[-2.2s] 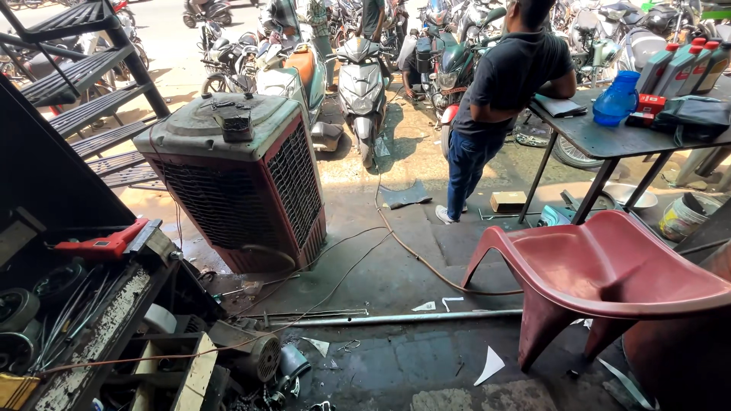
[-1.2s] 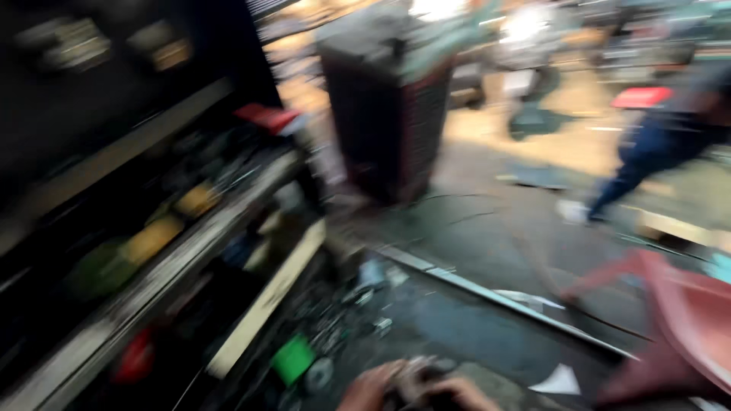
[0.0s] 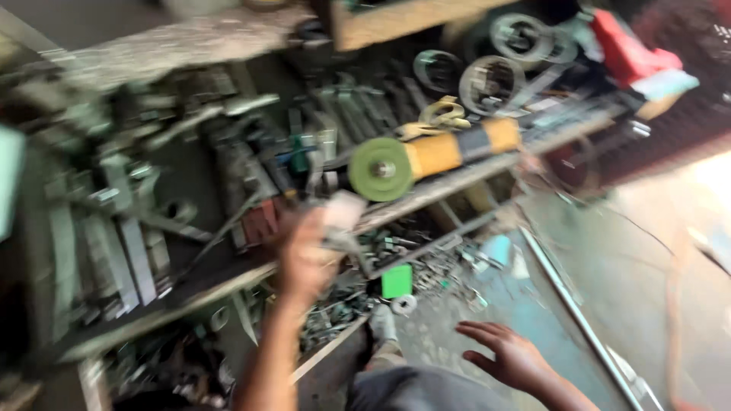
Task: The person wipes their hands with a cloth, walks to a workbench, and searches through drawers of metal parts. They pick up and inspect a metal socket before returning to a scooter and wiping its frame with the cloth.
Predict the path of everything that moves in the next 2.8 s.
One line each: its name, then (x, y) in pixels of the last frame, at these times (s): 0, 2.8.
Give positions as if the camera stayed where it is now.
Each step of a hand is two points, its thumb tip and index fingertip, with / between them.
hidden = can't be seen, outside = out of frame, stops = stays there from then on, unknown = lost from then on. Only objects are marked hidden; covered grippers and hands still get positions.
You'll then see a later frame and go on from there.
right hand: (464, 357)/(456, 325) (408, 236)/(409, 225)

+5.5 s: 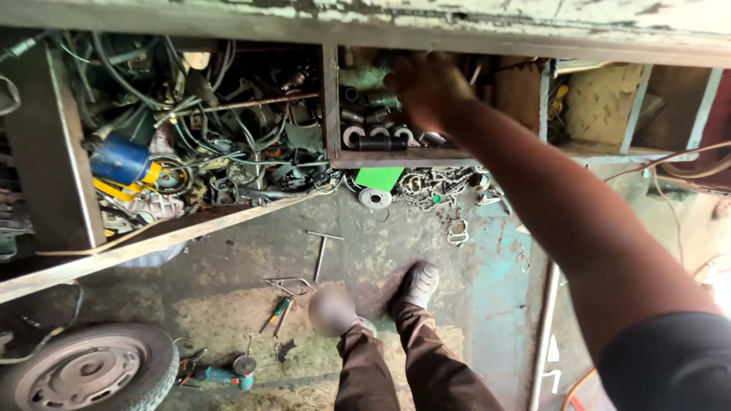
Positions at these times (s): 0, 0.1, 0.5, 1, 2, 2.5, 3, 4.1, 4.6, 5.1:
wooden drawer with compartments: (520, 108) (520, 108) (520, 108) (519, 104) (507, 127) stops
short stepped silver socket: hidden hidden hidden hidden hidden (428, 96) (475, 127) (476, 157) hidden hidden
long dark metal socket: (379, 143) (379, 143) (379, 143) (379, 143) (379, 143) (379, 143) (379, 143) (379, 143) (379, 143) (411, 135)
right hand: (395, 116)/(390, 82) (393, 106)/(389, 74) (482, 114)/(492, 104) (531, 116)/(542, 123) (542, 133)/(568, 147) (537, 142)/(565, 153) (537, 143)/(566, 153) (537, 146)/(569, 161) (537, 143)/(567, 159) (540, 142)/(566, 156)

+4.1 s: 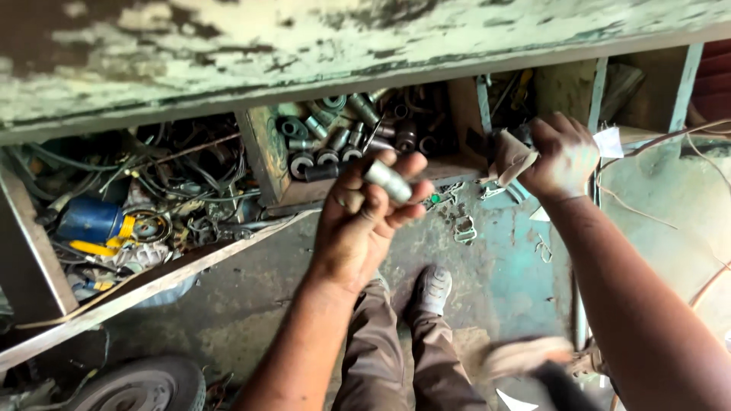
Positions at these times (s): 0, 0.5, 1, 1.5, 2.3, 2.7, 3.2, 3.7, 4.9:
beige-grey cloth rag: (512, 158) (513, 154) (513, 154) (515, 154) (522, 149) (522, 146) (524, 147) (522, 149) (511, 150)
wooden drawer with compartments: (468, 128) (468, 128) (468, 128) (468, 128) (468, 128) (468, 128) (468, 128) (468, 128) (462, 107)
long dark metal socket: (326, 171) (326, 171) (346, 159) (373, 143) (330, 196) (328, 210) (335, 212) (330, 213) (324, 131)
left hand: (377, 192)/(390, 153) (320, 144)/(308, 105) (328, 140)/(325, 136) (357, 149)/(349, 90) (277, 193)/(320, 163) (254, 202)/(319, 181) (258, 193)/(333, 190) (283, 172)/(316, 185) (257, 99)/(224, 98)
right hand: (500, 140)/(539, 152) (501, 136)/(538, 149) (505, 134)/(537, 145) (507, 137)/(532, 134) (515, 132)/(536, 127) (521, 135)/(535, 126) (524, 137)/(539, 127) (520, 139)/(535, 131) (504, 132)/(531, 142)

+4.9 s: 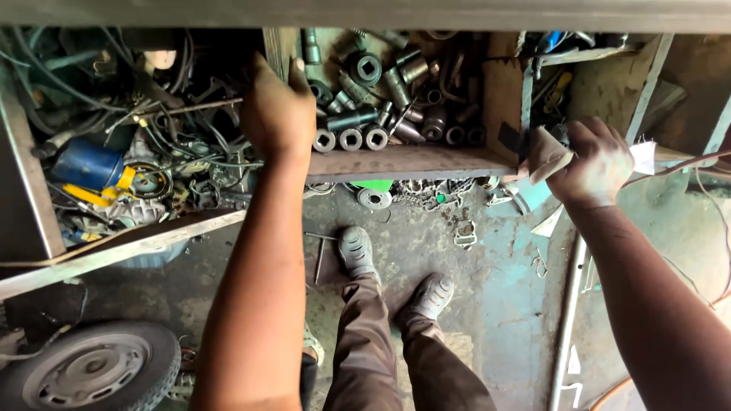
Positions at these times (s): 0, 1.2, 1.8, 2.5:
wooden drawer with compartments: (500, 105) (497, 126) stops
left hand: (295, 62)/(261, 56) (305, 41)/(278, 25) (285, 44)/(276, 48) (283, 41)/(259, 35)
right hand: (541, 136)/(568, 149) (551, 128)/(579, 142) stops

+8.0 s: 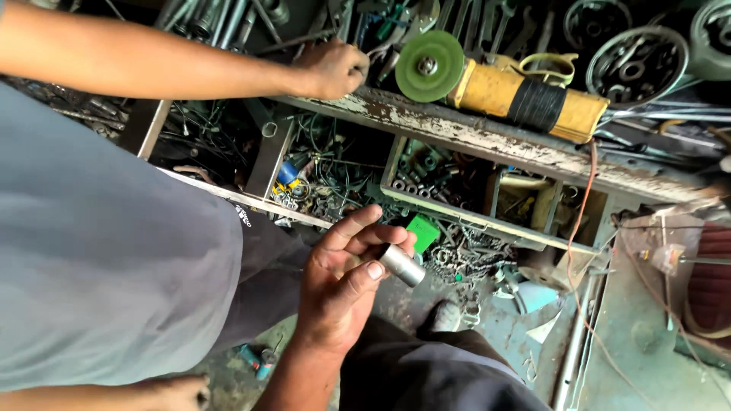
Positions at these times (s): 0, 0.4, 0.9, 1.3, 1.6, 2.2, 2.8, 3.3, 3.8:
beige-grey cloth rag: hidden (543, 264) (513, 302) outside outside outside outside outside outside
smooth silver socket: (401, 265) (385, 238) (501, 242) outside outside outside hidden hidden hidden
left hand: (381, 270)/(379, 209) (364, 238)/(369, 185) (476, 253)/(505, 220) outside outside outside outside outside outside

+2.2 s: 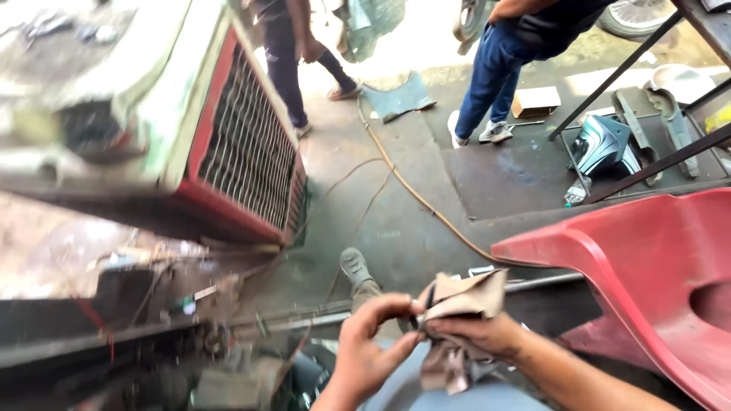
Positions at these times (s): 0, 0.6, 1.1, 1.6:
beige-grey cloth rag: (459, 317) (392, 106) (353, 63) (378, 6)
left hand: (415, 332)/(409, 302) (363, 89)/(382, 99) (351, 49)/(351, 55) outside/(379, 5)
right hand: (433, 327)/(426, 313) (379, 101)/(379, 89) (391, 70)/(387, 70) (437, 63)/(438, 62)

